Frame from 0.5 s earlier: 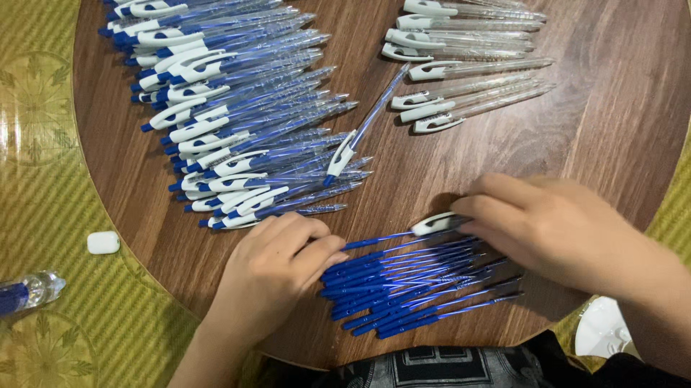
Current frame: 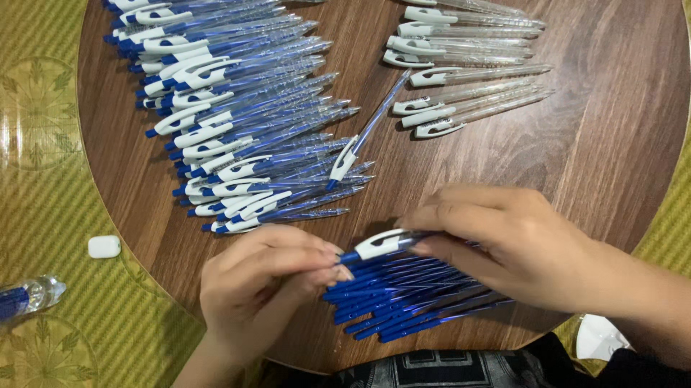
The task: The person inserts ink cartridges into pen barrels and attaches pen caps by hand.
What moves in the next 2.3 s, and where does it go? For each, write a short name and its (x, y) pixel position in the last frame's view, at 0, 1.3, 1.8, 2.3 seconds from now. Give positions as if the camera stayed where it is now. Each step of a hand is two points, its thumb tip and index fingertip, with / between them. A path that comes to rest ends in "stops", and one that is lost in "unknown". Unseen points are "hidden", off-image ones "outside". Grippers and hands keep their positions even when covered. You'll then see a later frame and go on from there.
clear pen barrel with white clip: (416, 237) (243, 13) (294, 17) (294, 17)
left hand: (331, 269)/(331, 265) (132, 147)/(142, 160) (139, 142)/(148, 156) (149, 183)/(111, 163)
right hand: (419, 252)/(399, 229) outside/(234, 16) unknown

